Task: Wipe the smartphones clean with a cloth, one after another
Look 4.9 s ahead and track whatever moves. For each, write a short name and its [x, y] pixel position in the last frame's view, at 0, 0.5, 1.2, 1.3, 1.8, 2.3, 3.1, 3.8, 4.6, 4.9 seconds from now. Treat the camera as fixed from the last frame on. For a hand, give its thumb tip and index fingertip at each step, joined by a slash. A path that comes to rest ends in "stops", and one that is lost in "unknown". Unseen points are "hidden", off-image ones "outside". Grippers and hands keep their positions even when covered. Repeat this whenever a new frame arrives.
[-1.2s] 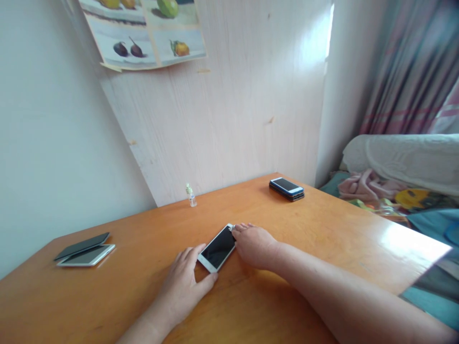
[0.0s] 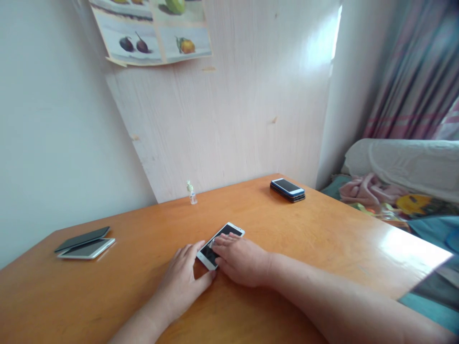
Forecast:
small grey cleaning cloth: [216, 242] [211, 243] [213, 237] [226, 225] [226, 234] [220, 241] [230, 242] [231, 244] [233, 242] [236, 239]
right hand: [218, 260]/[212, 252] [216, 260]/[208, 252] [218, 252]/[211, 242] [226, 240]/[223, 231] [234, 251]/[223, 244] [231, 256]/[221, 256] [235, 248]/[231, 247] [234, 250]/[228, 248] [234, 249]/[229, 234] [237, 242]/[231, 235]

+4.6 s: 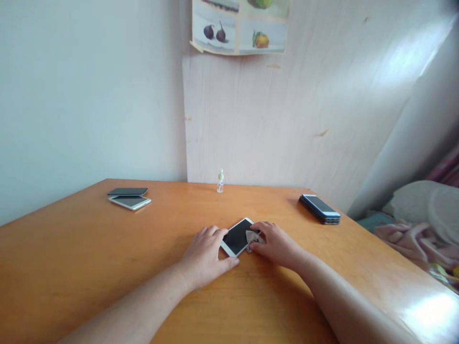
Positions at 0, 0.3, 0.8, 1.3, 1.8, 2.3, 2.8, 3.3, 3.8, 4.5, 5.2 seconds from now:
small grey cleaning cloth: [253, 238] [257, 236] [262, 221] [273, 215] [266, 238] [254, 246] [252, 247] [246, 248] [233, 241] [247, 229] [265, 223]
left hand: [236, 260]/[231, 235] [233, 257]/[230, 235] [230, 235]/[229, 247] [234, 243]/[225, 253] [233, 243]/[225, 252] [234, 242]/[226, 251] [233, 242]/[227, 251] [235, 242]/[228, 253] [234, 243]/[231, 250] [235, 244]/[227, 253] [234, 246]/[226, 255]
right hand: [253, 245]/[251, 230] [258, 240]/[253, 232] [258, 223]/[256, 221] [268, 213]/[269, 213] [261, 221]/[257, 221] [251, 229]/[245, 224] [249, 233]/[241, 225] [244, 237]/[236, 229] [239, 245]/[229, 236] [250, 230]/[244, 229] [263, 218]/[268, 220]

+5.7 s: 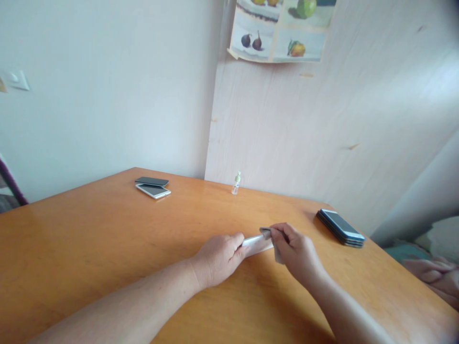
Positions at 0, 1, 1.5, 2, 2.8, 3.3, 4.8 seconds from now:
small grey cleaning cloth: [273, 242] [254, 246] [254, 245] [252, 247] [278, 241] [283, 239] [272, 243]
left hand: [249, 248]/[238, 256] [250, 250]/[244, 257] [252, 250]/[245, 258] [253, 249]/[245, 258] [251, 251]/[240, 259] [250, 251]/[239, 258] [237, 243]/[238, 244]
right hand: [274, 232]/[270, 235] [261, 241]/[257, 245] [263, 240]/[259, 243] [260, 243]/[254, 245] [276, 230]/[275, 240] [282, 227]/[280, 237] [274, 236]/[269, 234]

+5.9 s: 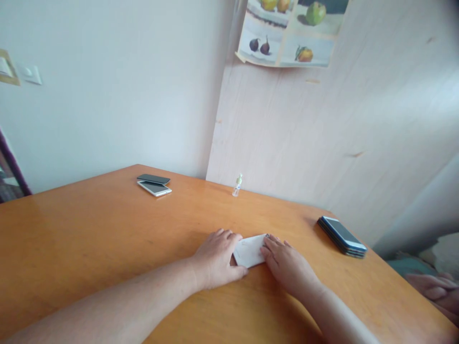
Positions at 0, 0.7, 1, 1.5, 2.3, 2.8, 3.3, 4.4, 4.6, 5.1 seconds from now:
small grey cleaning cloth: [266, 238] [238, 251] [263, 235] [267, 234] hidden hidden [263, 242] [255, 249] [257, 246] [259, 244]
left hand: [245, 272]/[243, 247] [243, 270]/[245, 241] [247, 276]/[245, 235] [246, 276]/[243, 231] [242, 262]/[241, 236] [245, 261]/[243, 245] stops
right hand: [262, 252]/[259, 243] [244, 267]/[237, 246] [257, 248]/[255, 237] [259, 247]/[258, 237] [244, 270]/[242, 245] [247, 269]/[244, 259] [255, 265]/[251, 256] [252, 267]/[248, 261] [257, 266]/[252, 259] [257, 263]/[253, 259]

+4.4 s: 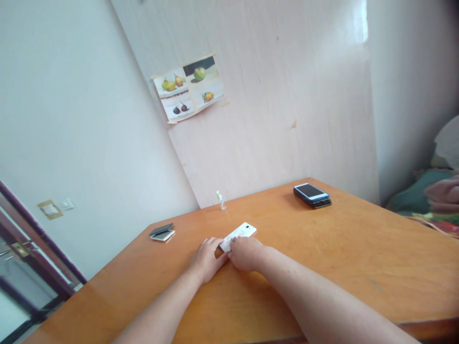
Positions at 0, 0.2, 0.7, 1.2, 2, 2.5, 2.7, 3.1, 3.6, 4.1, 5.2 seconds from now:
small grey cleaning cloth: [233, 243] [235, 240] [237, 238] [240, 233] [222, 244] [222, 244] [245, 225] hidden hidden hidden [232, 235]
left hand: [229, 253]/[227, 245] [230, 253]/[227, 245] [230, 253]/[227, 245] [228, 252]/[227, 244] [224, 255]/[227, 245] [223, 254]/[227, 245] [227, 253]/[227, 244] [226, 255]/[223, 237] stops
right hand: [232, 257]/[234, 254] [237, 254]/[238, 252] [237, 252]/[238, 251] [235, 245]/[237, 245] [224, 258]/[223, 252] [223, 258]/[223, 253] [237, 238]/[239, 232] [237, 239]/[237, 233] [237, 237]/[237, 234] [238, 235]/[238, 231] [229, 248]/[229, 241]

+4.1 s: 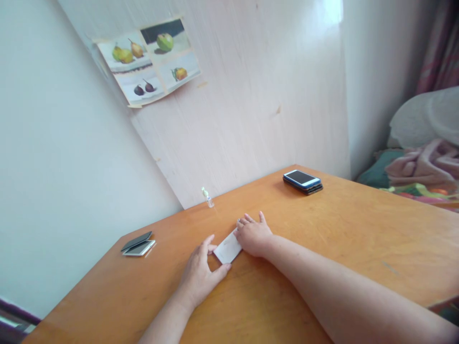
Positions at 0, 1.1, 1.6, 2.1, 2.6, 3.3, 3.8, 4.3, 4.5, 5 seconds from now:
small grey cleaning cloth: hidden [227, 236] [217, 248] [218, 248] [222, 248] [244, 227] [247, 233] [245, 236] [227, 249] [225, 258]
left hand: [225, 264]/[213, 236] [224, 265]/[215, 237] [222, 265]/[215, 237] [224, 264]/[222, 247] [229, 265]/[223, 252] [230, 264]/[222, 250] [224, 265]/[221, 253] stops
right hand: [233, 236]/[232, 231] [226, 253]/[224, 244] [220, 262]/[217, 253] [222, 264]/[220, 251] [226, 260]/[223, 250] [243, 241]/[243, 233] [246, 239]/[246, 232] [245, 242]/[244, 236] [235, 260]/[231, 252] [233, 263]/[232, 261]

